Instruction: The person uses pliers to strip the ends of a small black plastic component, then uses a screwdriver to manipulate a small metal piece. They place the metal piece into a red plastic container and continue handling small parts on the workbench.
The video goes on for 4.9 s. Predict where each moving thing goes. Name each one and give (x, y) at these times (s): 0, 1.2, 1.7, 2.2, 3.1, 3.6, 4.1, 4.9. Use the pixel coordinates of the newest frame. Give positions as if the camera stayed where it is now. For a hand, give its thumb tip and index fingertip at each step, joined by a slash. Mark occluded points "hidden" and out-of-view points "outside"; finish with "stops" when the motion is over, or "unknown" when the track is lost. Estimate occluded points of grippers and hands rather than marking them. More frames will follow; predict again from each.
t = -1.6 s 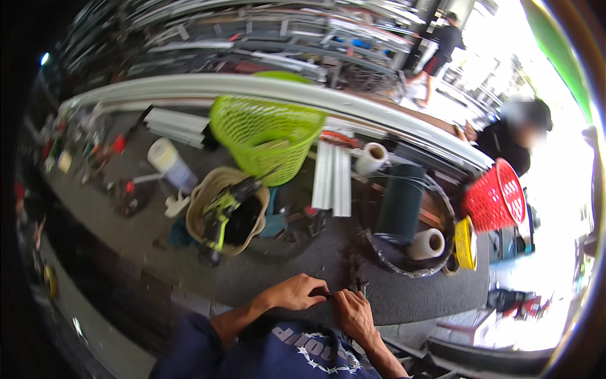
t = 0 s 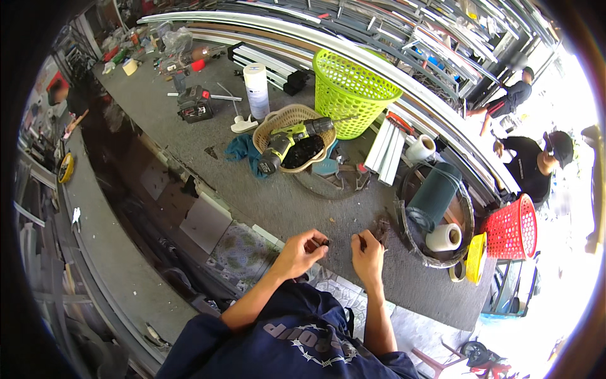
small black plastic component: (323, 244) (243, 247) (272, 253) (287, 256) (327, 230) (319, 221) (322, 214) (321, 209)
orange and black cutting pliers: (400, 122) (400, 122) (400, 122) (400, 122) (400, 122) (400, 122) (402, 138) (405, 171)
left hand: (326, 249)/(325, 243) (241, 252)/(241, 244) (188, 209)/(201, 199) (193, 244)/(210, 228) (319, 232)/(320, 228) (320, 222)/(317, 218) (322, 217)/(322, 214) (321, 212)/(321, 211)
right hand: (356, 236)/(359, 243) (246, 248)/(249, 245) (286, 253)/(289, 252) (296, 256)/(300, 255) (340, 230)/(345, 228) (351, 185)/(355, 184) (399, 133)/(399, 119) (411, 173)/(420, 161)

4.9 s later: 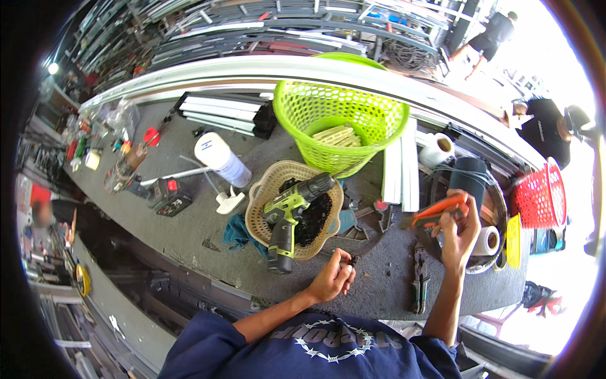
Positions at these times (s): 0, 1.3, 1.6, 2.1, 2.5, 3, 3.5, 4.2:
small black plastic component: (350, 262) (356, 268) (349, 267) (346, 260) (354, 253) stops
orange and black cutting pliers: (437, 212) (394, 272) (390, 271) (384, 274) (370, 276) (366, 276) stops
left hand: (351, 267)/(350, 264) (366, 271)/(368, 263) (362, 270)/(362, 260) (357, 263)/(352, 252) (349, 254)/(355, 248) (347, 252)/(352, 251) stops
right hand: (445, 215)/(452, 193) (393, 281)/(401, 248) (399, 283)/(409, 253) (387, 287)/(398, 265) (371, 291)/(384, 276) (367, 288)/(379, 274) (369, 286)/(381, 275) (356, 275)/(369, 273)

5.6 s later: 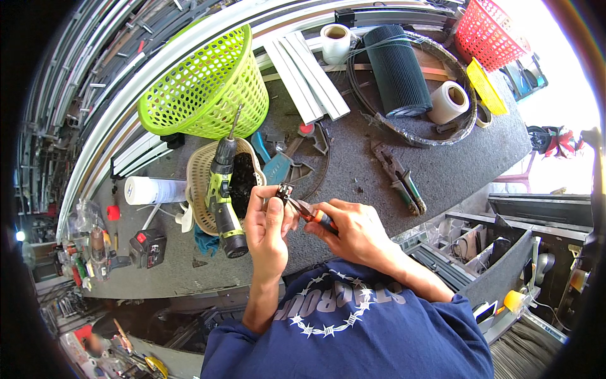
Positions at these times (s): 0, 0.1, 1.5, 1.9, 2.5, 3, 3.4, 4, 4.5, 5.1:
small black plastic component: (282, 194) (278, 195) (261, 219) (262, 218) (261, 216) (262, 217) (262, 217) (271, 208) stops
orange and black cutting pliers: (316, 216) (319, 216) (335, 222) (337, 222) (333, 223) (333, 219) (333, 219) (339, 214) (359, 198) (330, 216)
left hand: (274, 197)/(285, 193) (268, 199)/(281, 196) (269, 213)/(270, 205) (269, 211)/(270, 205) (267, 211)/(271, 207) (272, 209)/(271, 207) (270, 209)/(269, 207) (282, 202)/(282, 202) (269, 199)/(273, 194) (274, 198)/(273, 199)
right hand: (305, 229)/(315, 216) (308, 227)/(315, 217) (338, 233)/(330, 209) (345, 235)/(333, 208) (344, 229)/(337, 215) (346, 224)/(344, 212) (344, 220)/(343, 208) (340, 225)/(339, 205) (335, 209)/(345, 207) (311, 230)/(325, 218)

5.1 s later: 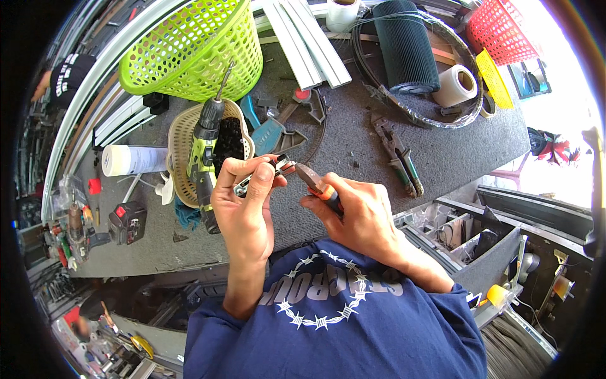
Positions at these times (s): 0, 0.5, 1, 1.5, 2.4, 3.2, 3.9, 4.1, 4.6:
small black plastic component: (262, 173) (265, 172) (265, 174) (265, 169) (264, 172) (265, 171) (282, 167) (279, 162) (270, 165)
orange and black cutting pliers: (325, 191) (315, 192) (313, 194) (310, 190) (309, 192) (309, 192) (314, 185) (312, 184) (335, 185)
left hand: (263, 167)/(262, 169) (268, 167)/(264, 168) (265, 167)/(264, 170) (264, 164)/(262, 167) (264, 166)/(262, 167) (265, 165)/(262, 166) (280, 163)/(279, 165) (272, 160)/(273, 165) (257, 165)/(263, 160)
right hand: (304, 206)/(319, 193) (300, 201)/(319, 190) (303, 200)/(321, 190) (291, 199)/(311, 189) (292, 199)/(312, 188) (293, 199)/(313, 190) (294, 185)/(311, 186) (293, 190)/(308, 189) (313, 191)/(323, 192)

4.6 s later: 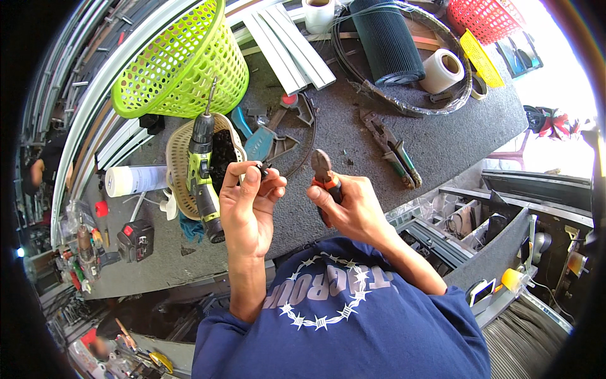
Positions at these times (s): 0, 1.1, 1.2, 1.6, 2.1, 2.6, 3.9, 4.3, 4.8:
small black plastic component: (260, 171) (260, 195) (260, 195) (261, 197) (267, 196) (270, 188) (263, 198) (263, 198) (271, 196)
orange and black cutting pliers: (328, 184) (317, 204) (316, 204) (317, 205) (319, 198) (311, 194) (310, 199) (310, 200) (317, 193)
left hand: (247, 173)/(253, 167) (279, 204)/(258, 195) (279, 205)/(259, 195) (280, 203)/(263, 194) (285, 197)/(272, 188) (287, 188)/(271, 182) (284, 194)/(265, 187) (283, 193)/(267, 185) (293, 189)/(282, 179)
right hand: (306, 193)/(317, 193) (302, 215)/(310, 197) (302, 216)/(311, 198) (306, 213)/(318, 193) (311, 211)/(321, 194) (294, 204)/(299, 210) (288, 213)/(304, 199) (293, 208)/(309, 191) (300, 205)/(314, 195)

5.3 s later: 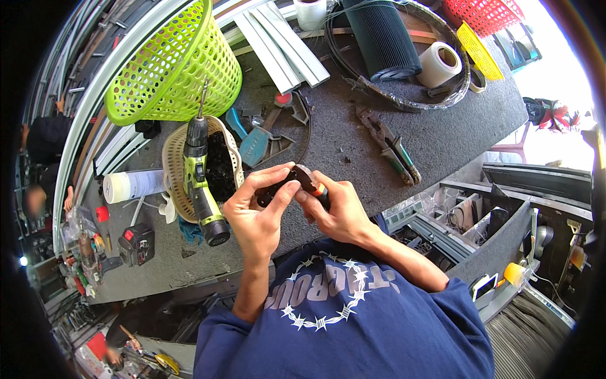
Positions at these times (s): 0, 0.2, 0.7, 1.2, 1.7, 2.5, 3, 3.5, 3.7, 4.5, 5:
small black plastic component: (272, 192) (273, 188) (268, 187) (264, 193) (261, 181) (253, 190) (267, 210) (262, 223) (261, 224) (256, 233) (250, 234)
orange and black cutting pliers: (315, 189) (328, 185) (318, 190) (318, 177) (323, 180) (307, 189) (307, 187) (306, 195) (305, 195) (300, 198) (300, 202)
left hand: (295, 185)/(286, 170) (292, 190)/(282, 174) (277, 194)/(265, 177) (249, 181)/(264, 167) (256, 181)/(262, 156) (254, 198)/(250, 175) (293, 213)/(278, 196) (286, 219)/(271, 203) (287, 222)/(270, 205) (283, 223)/(266, 213) (272, 223)/(263, 221)
right hand: (297, 195)/(311, 196) (305, 194)/(321, 196) (298, 206)/(310, 195) (311, 188)/(304, 185) (320, 190)/(301, 181) (306, 200)/(298, 160) (311, 196)/(308, 156) (300, 190)/(305, 164) (299, 193)/(298, 166) (299, 201)/(290, 161) (301, 205)/(298, 178)

